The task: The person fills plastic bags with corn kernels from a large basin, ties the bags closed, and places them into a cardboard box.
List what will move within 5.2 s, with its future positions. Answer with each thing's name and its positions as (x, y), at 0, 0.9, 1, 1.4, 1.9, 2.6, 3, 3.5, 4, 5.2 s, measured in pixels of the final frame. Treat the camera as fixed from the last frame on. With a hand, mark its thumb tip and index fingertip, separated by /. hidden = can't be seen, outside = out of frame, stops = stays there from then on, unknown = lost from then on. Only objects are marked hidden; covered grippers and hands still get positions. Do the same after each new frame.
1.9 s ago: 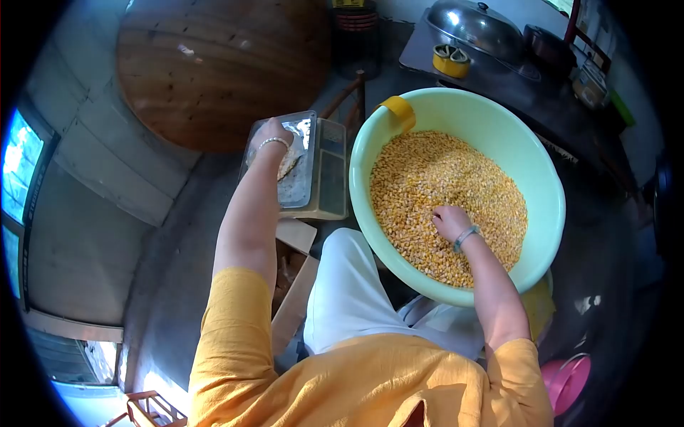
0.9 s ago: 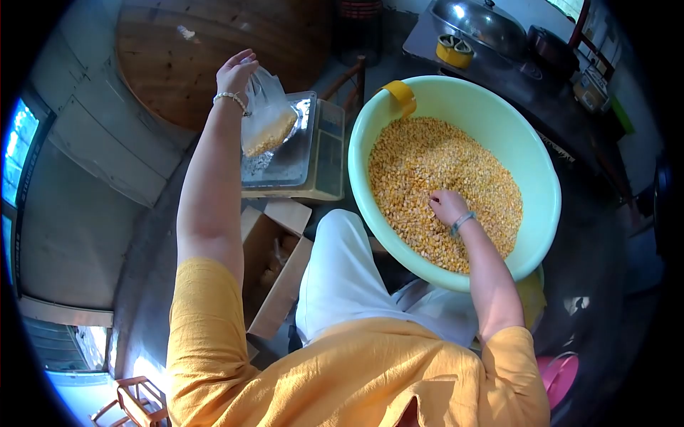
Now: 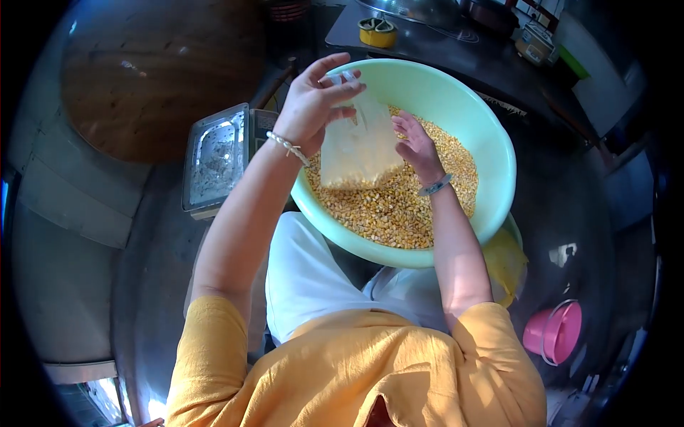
clear plastic bag of corn kernels: (356, 144) (363, 172) (365, 174) (369, 181) (372, 189) (377, 176) (370, 187) (366, 188) (369, 191) (360, 198)
left hand: (365, 87)/(348, 60) (306, 115)/(308, 110) (319, 117)/(321, 113) (326, 134)/(336, 137) (382, 153)/(378, 138) (360, 114)/(359, 109) (406, 146)/(407, 140) (385, 161)/(382, 147) (380, 166)/(364, 123) (353, 181)/(359, 160)
right hand: (398, 145)/(402, 114) (389, 142)/(386, 152) (389, 141)/(384, 150) (411, 137)/(401, 150) (381, 144)/(378, 152) (402, 147)/(391, 141) (385, 163)/(372, 156) (384, 152)/(374, 160) (383, 143)/(371, 153) (363, 169)/(362, 167)

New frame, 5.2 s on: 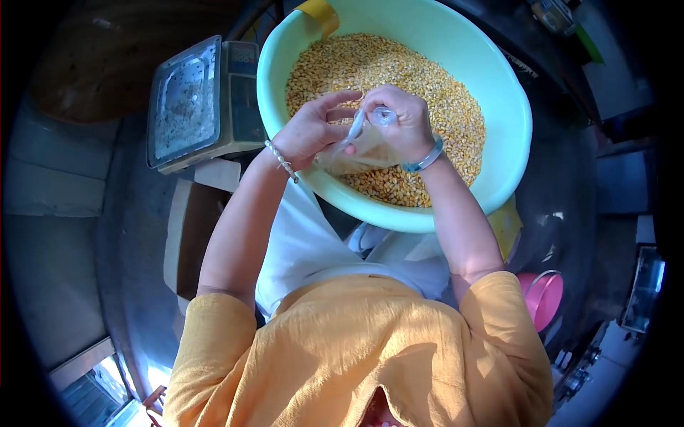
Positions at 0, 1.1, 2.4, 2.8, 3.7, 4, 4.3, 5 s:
clear plastic bag of corn kernels: (361, 149) (364, 144) (376, 149) (369, 153) (377, 152) (383, 146) (394, 150) (322, 167)
left hand: (354, 127)/(362, 100) (321, 110)/(322, 107) (364, 110)/(362, 105) (381, 116)/(377, 110) (374, 130)/(373, 121) (364, 116)/(366, 107) (381, 129)/(390, 112) (321, 104)/(325, 93)
right hand: (367, 112)/(368, 110) (397, 109)/(401, 113) (378, 91)/(378, 100) (382, 91)/(382, 99) (388, 88)/(383, 99) (385, 91)/(383, 100) (388, 85)/(387, 94) (433, 72)/(413, 77)

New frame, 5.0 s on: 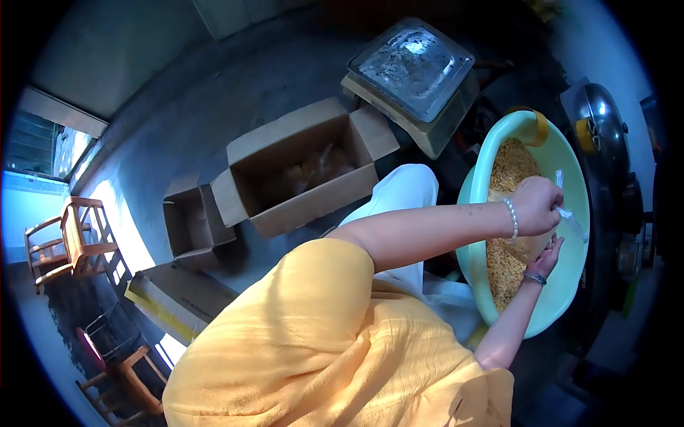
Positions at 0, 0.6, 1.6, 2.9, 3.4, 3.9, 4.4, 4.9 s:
clear plastic bag of corn kernels: (526, 239) (337, 131) (275, 181) (290, 179) (292, 179) (290, 178) hidden hidden
left hand: (553, 214)/(556, 210) (335, 121)/(335, 120) (267, 184)/(265, 183) (293, 190)/(292, 188) (296, 195)/(297, 186) (286, 197)/(283, 196) (355, 147)/(358, 143) (505, 265)/(511, 260)
right hand: (563, 237)/(551, 228) (556, 232)/(545, 225) (540, 230)/(529, 227) (528, 231)/(519, 230) (527, 232)/(520, 231) (524, 238)/(518, 238) (498, 266)/(498, 259) (497, 268)/(495, 263)

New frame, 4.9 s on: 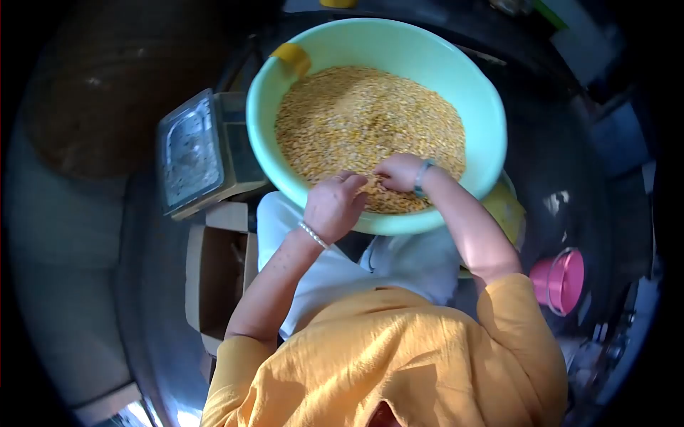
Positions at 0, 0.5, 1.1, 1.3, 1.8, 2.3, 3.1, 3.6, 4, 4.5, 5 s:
thin clear plastic bag: hidden hidden (477, 244) (477, 240) (516, 215) (380, 132) (378, 127) (365, 132) (358, 120) (350, 116) (359, 139)
left hand: (360, 193)/(361, 182) (379, 196)/(369, 180) (375, 191)/(367, 174) (375, 190)/(366, 175) (376, 190)/(367, 175) (359, 137)/(364, 132) (374, 137)/(358, 116) (349, 122)/(349, 125) (339, 112)/(340, 116) (317, 114)/(318, 113) (340, 112)/(337, 122)
right hand: (387, 183)/(383, 181) (483, 158)/(476, 156) (470, 241)/(478, 239) (481, 235)/(481, 238) (543, 205)/(537, 202) (401, 107)/(399, 117) (375, 101)/(369, 109) (373, 108)/(364, 89) (367, 112)/(368, 112) (372, 115)/(372, 115) (389, 92)/(387, 73)

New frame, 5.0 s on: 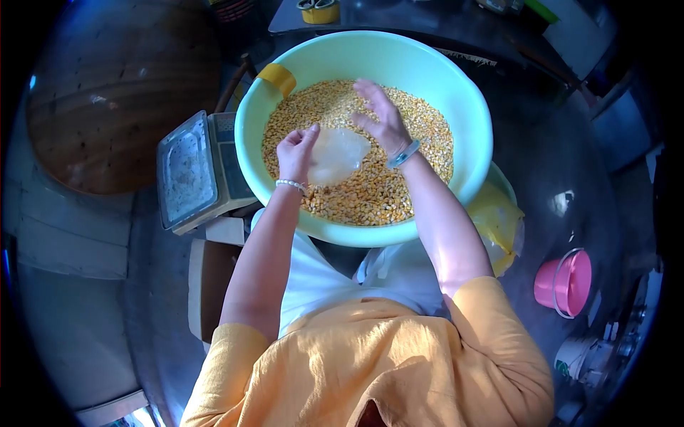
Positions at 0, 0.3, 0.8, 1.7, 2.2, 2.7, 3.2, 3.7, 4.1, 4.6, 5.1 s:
thin clear plastic bag: (336, 154) (340, 160) (347, 137) (356, 142) (360, 154) (336, 153) (336, 146) (343, 144) (344, 152) stops
left hand: (315, 129)/(313, 138) (319, 153)/(316, 144) (326, 146)/(292, 118) (311, 145)/(303, 147) (341, 143)/(343, 140) (327, 176)/(331, 151) (331, 169)/(332, 159) (298, 150)/(291, 145) (304, 144)/(293, 151) (305, 144)/(294, 155) (300, 144)/(294, 141)
right hand: (357, 105)/(356, 87) (341, 126)/(339, 124) (361, 102)/(357, 105) (326, 146)/(324, 141) (354, 154)/(345, 147) (358, 142)/(350, 129) (355, 155)/(344, 157) (330, 153)/(317, 151) (398, 143)/(401, 136) (374, 158)/(384, 155) (378, 145)/(387, 148)

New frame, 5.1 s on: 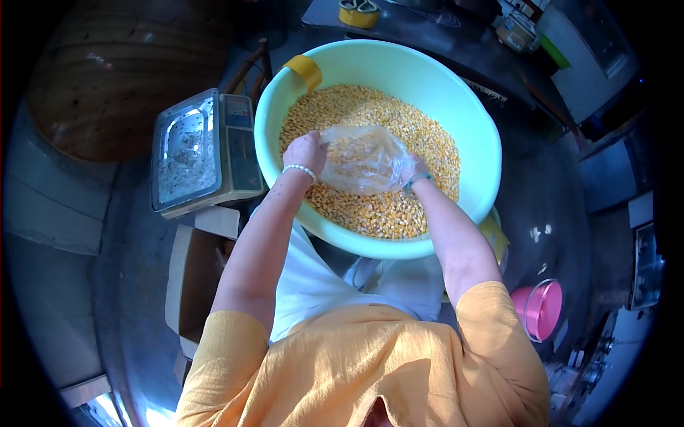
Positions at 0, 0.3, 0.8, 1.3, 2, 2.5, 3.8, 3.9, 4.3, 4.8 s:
right hand: (394, 159)/(401, 164) (411, 116)/(409, 126) (330, 146)/(333, 154) (358, 130)/(346, 122) (382, 160)/(389, 158) (381, 158)/(387, 160) (355, 147)/(349, 147) (351, 175)/(348, 177) (413, 118)/(408, 113) (385, 157)/(393, 161)

